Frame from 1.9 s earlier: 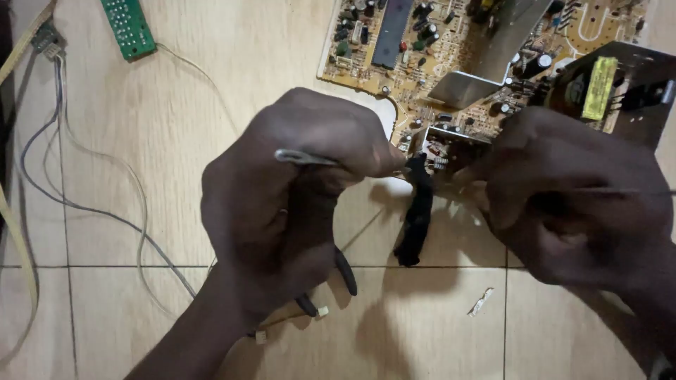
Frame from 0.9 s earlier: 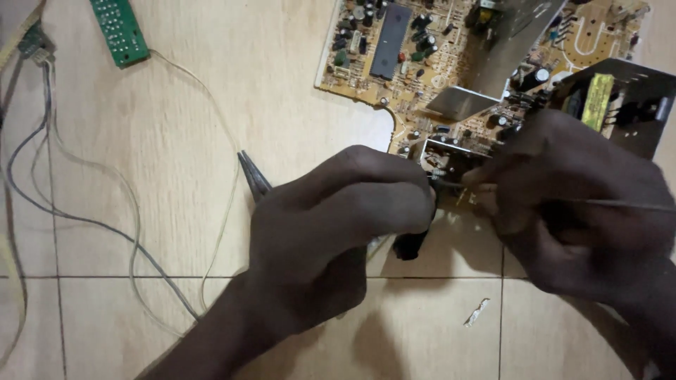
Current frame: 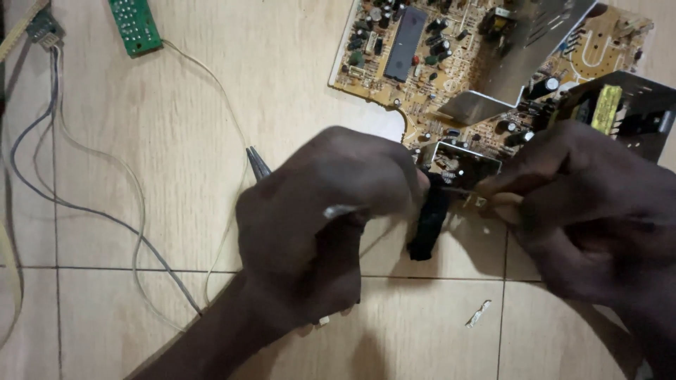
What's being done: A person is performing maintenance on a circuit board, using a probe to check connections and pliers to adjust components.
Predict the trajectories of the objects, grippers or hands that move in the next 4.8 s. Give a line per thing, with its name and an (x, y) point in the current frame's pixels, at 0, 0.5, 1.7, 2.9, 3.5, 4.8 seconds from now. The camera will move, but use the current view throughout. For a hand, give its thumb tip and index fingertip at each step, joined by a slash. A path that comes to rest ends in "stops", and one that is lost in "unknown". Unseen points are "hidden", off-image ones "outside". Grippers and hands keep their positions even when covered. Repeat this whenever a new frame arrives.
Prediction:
long metal needle probe: (560, 211) (545, 225) (590, 197) (588, 235) (559, 338) (522, 259)
metal needle probe: (364, 204) (362, 205) (465, 273) (443, 223) (432, 213) (434, 202)
black cloth strip: (431, 217) (431, 223) (473, 198) (453, 239) (456, 250) (456, 250)
left hand: (364, 209)/(401, 211) (350, 197)/(394, 203) (456, 249)/(480, 277) (427, 205)/(463, 229) (420, 189)/(456, 222) (379, 237)/(442, 222)
right hand: (498, 200)/(511, 248) (504, 234)/(488, 245) (523, 200)/(539, 241) (525, 219)/(530, 267) (527, 300)/(552, 332) (532, 275)/(500, 246)

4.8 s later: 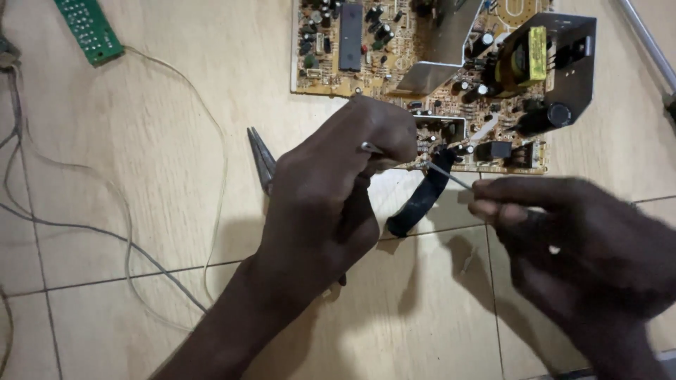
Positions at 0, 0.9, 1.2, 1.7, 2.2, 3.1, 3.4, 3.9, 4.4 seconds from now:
long metal needle probe: (494, 204) (526, 186) (559, 163) (551, 93) (550, 101) (546, 135) (521, 129) (539, 103) (518, 149)
metal needle probe: (388, 155) (382, 149) (378, 150) (387, 160) (435, 197) (456, 244) (406, 235) (401, 217) (402, 197)
left hand: (351, 204)/(397, 168) (343, 206)/(408, 157) (354, 198)/(406, 160) (375, 159)/(409, 186) (356, 261)/(434, 228) (479, 244)/(454, 275) (416, 227)/(426, 209) (407, 209)/(422, 214) (402, 196)/(415, 205)
right hand: (507, 215)/(473, 198) (481, 157)/(472, 184) (527, 148)/(538, 192) (469, 112)/(512, 105) (472, 128)/(487, 125) (474, 150)/(483, 147) (475, 143)/(479, 135) (471, 129)/(500, 118) (484, 154)/(486, 159)

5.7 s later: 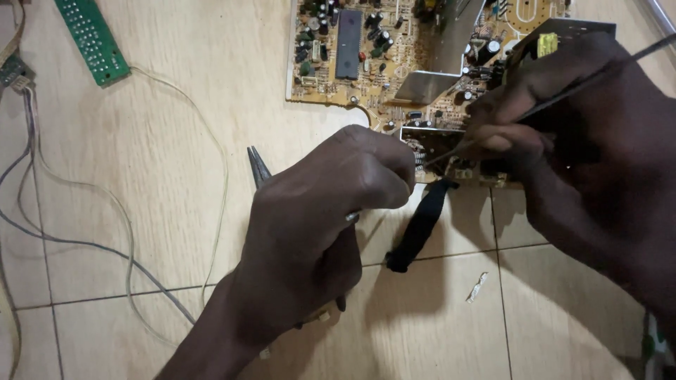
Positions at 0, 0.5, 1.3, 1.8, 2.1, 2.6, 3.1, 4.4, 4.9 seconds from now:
long metal needle probe: (549, 102) (528, 148) (492, 236) (559, 154) (551, 148) (529, 163) (569, 126) (508, 186) (539, 75)
metal needle probe: (375, 201) (367, 193) (362, 185) (375, 196) (368, 191) (374, 185) (386, 198) (385, 203) (382, 193)
left hand: (339, 203)/(392, 217) (343, 218)/(382, 208) (340, 233)/(374, 195) (341, 224)/(385, 208) (358, 209)/(390, 196) (369, 187)/(399, 195) (361, 192)/(409, 192) (359, 215)/(406, 194) (362, 186)/(402, 190)
right hand: (492, 110)/(509, 113) (468, 138)/(479, 159) (487, 246)/(450, 221) (511, 144)/(489, 167) (527, 156)/(498, 154) (503, 164)/(492, 163) (500, 148)/(512, 139) (523, 185)/(480, 198) (487, 103)/(508, 102)

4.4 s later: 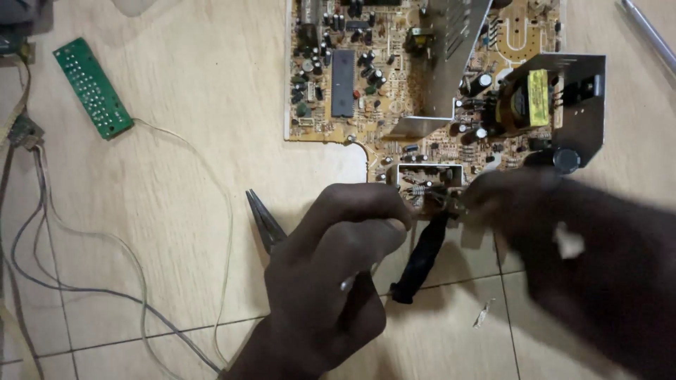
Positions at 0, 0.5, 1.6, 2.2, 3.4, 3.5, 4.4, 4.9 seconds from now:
long metal needle probe: (502, 216) (525, 110) (549, 215) (558, 172) (485, 301) (483, 303) (470, 315) (467, 303)
metal needle probe: (378, 248) (374, 242) (375, 241) (405, 252) (377, 263) (377, 261) (380, 250) (377, 253)
left hand: (354, 258)/(397, 241) (354, 235)/(393, 238) (355, 232)/(395, 239) (378, 258)/(417, 251) (377, 272)/(397, 261) (387, 264)/(397, 256) (386, 260)/(391, 253) (382, 247)/(398, 248)
right hand: (517, 213)/(474, 229) (476, 137)/(497, 134) (570, 218)/(528, 232) (520, 168)/(563, 160) (461, 248)/(465, 251) (465, 248)/(452, 283) (470, 268)/(454, 269) (466, 258)/(461, 297)

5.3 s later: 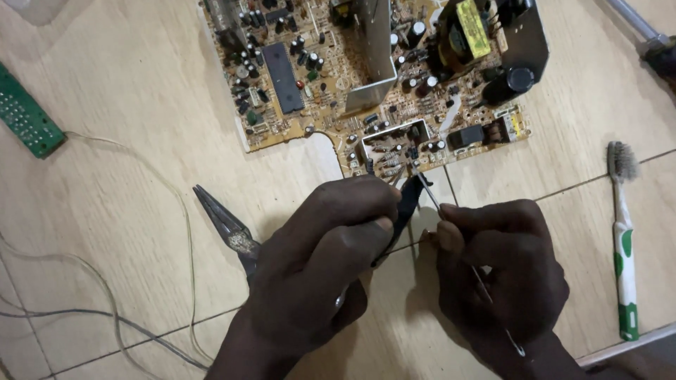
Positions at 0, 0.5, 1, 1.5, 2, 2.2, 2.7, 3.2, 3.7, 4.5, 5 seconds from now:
long metal needle probe: (471, 264) (494, 263) (476, 260) (451, 254) (515, 166) (527, 131) (519, 95) (546, 111) (562, 124) (599, 81) (608, 94)
metal needle probe: (371, 237) (375, 237) (280, 186) (279, 202) (293, 193) (297, 193) (296, 194) (293, 231) (413, 199) (442, 85) (478, 157)
black cloth strip: (402, 212) (402, 212) (390, 215) (381, 203) (377, 194) (377, 192) (369, 164) (379, 137) (458, 106) (494, 145) (528, 212)
large tan circuit board: (368, 56) (367, 52) (370, 52) (359, 53) (369, 46) (370, 45) (378, 41) stops
left hand: (377, 252)/(385, 234) (382, 247)/(390, 239) (258, 181)/(286, 188) (263, 200)/(289, 208) (277, 213)/(297, 201) (270, 234)/(304, 199) (307, 196)/(328, 190) (301, 263)/(331, 217) (383, 213)/(436, 184) (423, 122)/(473, 105) (440, 212)/(503, 172)
right hand: (450, 218)/(469, 269) (471, 214)/(476, 212) (451, 217)/(454, 220) (433, 211)/(409, 244) (456, 127)/(498, 144) (461, 104)/(512, 97) (450, 74)/(475, 155) (472, 107)/(499, 128) (489, 117)/(501, 125) (518, 78)/(551, 87) (545, 102)/(553, 105)

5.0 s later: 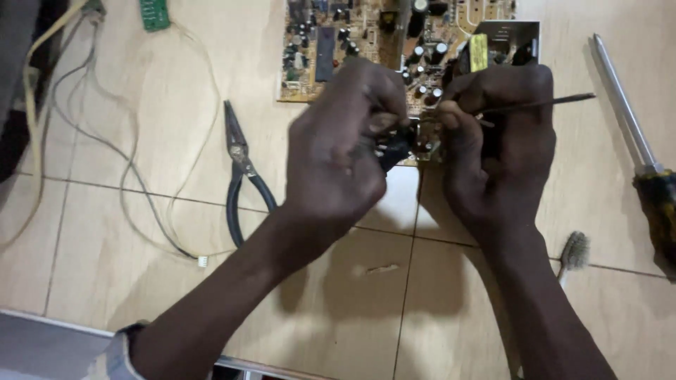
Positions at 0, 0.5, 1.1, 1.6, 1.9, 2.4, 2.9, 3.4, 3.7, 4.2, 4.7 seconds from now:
long metal needle probe: (505, 108) (507, 110) (492, 91) (488, 123) (476, 147) (479, 102) (451, 161) (478, 146) (485, 163) (460, 134) (470, 144)
metal needle probe: (389, 114) (349, 99) (354, 64) (342, 83) (339, 88) (337, 93) (386, 135) (366, 117) (340, 109) (302, 73) (314, 74)
black cloth strip: (395, 149) (388, 132) (372, 120) (367, 126) (360, 125) (361, 123) (365, 137) (368, 149) (358, 136) (340, 113) (346, 118)
left hand: (360, 154)/(396, 124) (331, 92)/(377, 97) (337, 98)/(359, 83) (321, 117)/(347, 89) (321, 125)/(341, 96) (323, 96)/(342, 103) (383, 102)/(383, 127) (332, 171)/(359, 106) (303, 161)/(335, 103) (285, 104)/(301, 84) (300, 107)/(308, 81)
right hand: (459, 100)/(470, 108) (458, 92)/(479, 109) (469, 73)/(509, 85) (447, 91)/(464, 125) (413, 137)/(447, 136) (431, 82)/(472, 96) (405, 148)/(411, 138) (461, 114)/(453, 140) (439, 129)/(435, 150) (422, 111)/(432, 135) (431, 127)/(421, 149)

